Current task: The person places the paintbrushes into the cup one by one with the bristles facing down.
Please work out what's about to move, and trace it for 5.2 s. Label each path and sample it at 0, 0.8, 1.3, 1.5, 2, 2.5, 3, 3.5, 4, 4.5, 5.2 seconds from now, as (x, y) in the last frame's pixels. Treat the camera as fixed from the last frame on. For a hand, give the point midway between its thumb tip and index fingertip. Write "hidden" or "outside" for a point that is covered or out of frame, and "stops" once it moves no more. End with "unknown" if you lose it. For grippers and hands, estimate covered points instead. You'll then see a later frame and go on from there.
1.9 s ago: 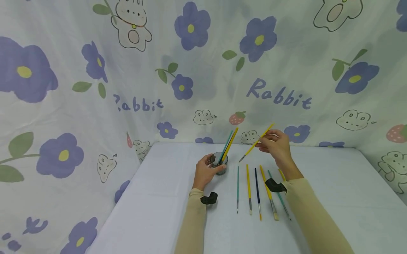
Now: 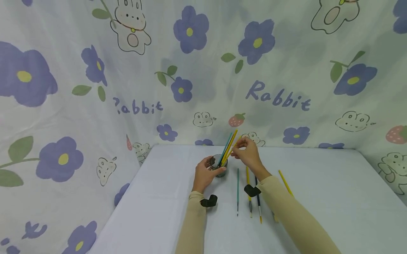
medium yellow flat paintbrush: (288, 188) (288, 188) (288, 188) (288, 188) (288, 188) (288, 188) (288, 188) (293, 194) (293, 194) (292, 194) (279, 182)
right hand: (228, 146) (259, 148) (279, 160) (282, 161) (281, 164) (281, 169) (284, 172) (282, 180) (286, 187) (285, 184) (278, 167)

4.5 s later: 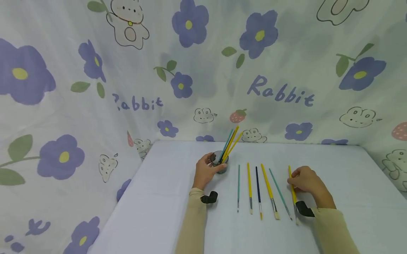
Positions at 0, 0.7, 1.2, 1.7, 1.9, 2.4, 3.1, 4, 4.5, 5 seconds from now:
medium yellow flat paintbrush: (293, 193) (280, 180) (273, 159) (264, 149) (259, 147) (248, 141) (236, 142) (232, 147) stops
right hand: (286, 181) (279, 165) (274, 149) (265, 142) (260, 139) (249, 133) (235, 135) (228, 144) (235, 140) (255, 146)

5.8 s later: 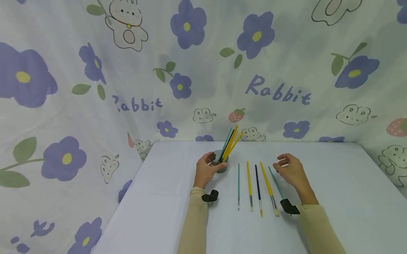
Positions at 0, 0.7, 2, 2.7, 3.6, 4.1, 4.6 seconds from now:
thin teal paintbrush: (280, 191) (279, 190) (280, 185) (271, 178) (262, 156) (258, 148) (252, 145)
right hand: (270, 163) (270, 179) (274, 176) (268, 166) (263, 148) (258, 143) (252, 138)

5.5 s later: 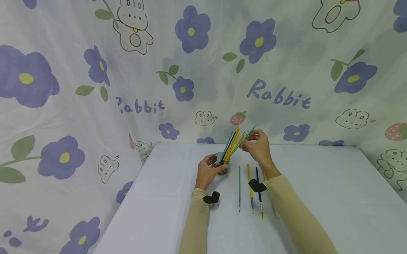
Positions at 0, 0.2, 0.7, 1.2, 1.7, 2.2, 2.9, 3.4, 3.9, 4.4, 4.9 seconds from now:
thin teal paintbrush: (240, 143) (238, 145) (234, 150) stops
right hand: (240, 139) (237, 140) (232, 145) (230, 148) (231, 148) (245, 142) (267, 156) (266, 164) (263, 172) (260, 179) (260, 184)

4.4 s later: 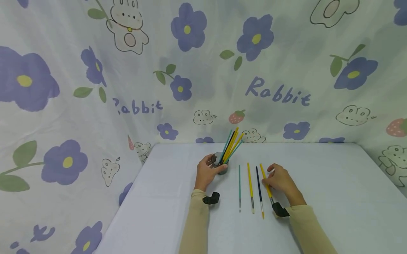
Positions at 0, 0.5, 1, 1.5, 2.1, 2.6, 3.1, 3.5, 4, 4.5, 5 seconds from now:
wide yellow flat paintbrush: (269, 191) (268, 193) (264, 185) (262, 173) (262, 164) (260, 154) (255, 149) (251, 145) (245, 143) (240, 142) (237, 144)
right hand: (260, 178) (260, 184) (259, 175) (259, 164) (262, 157) (260, 148) (255, 143) (251, 139) (244, 137) (240, 137) (236, 139)

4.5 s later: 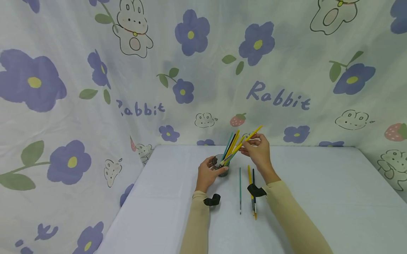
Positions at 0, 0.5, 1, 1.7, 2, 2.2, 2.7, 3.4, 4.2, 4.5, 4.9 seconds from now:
wide yellow flat paintbrush: (241, 145) (238, 146) (236, 149) stops
right hand: (241, 140) (237, 141) (233, 145) (230, 148) (236, 145) (241, 146) (252, 156) (251, 168) (248, 178) (249, 180) (252, 184)

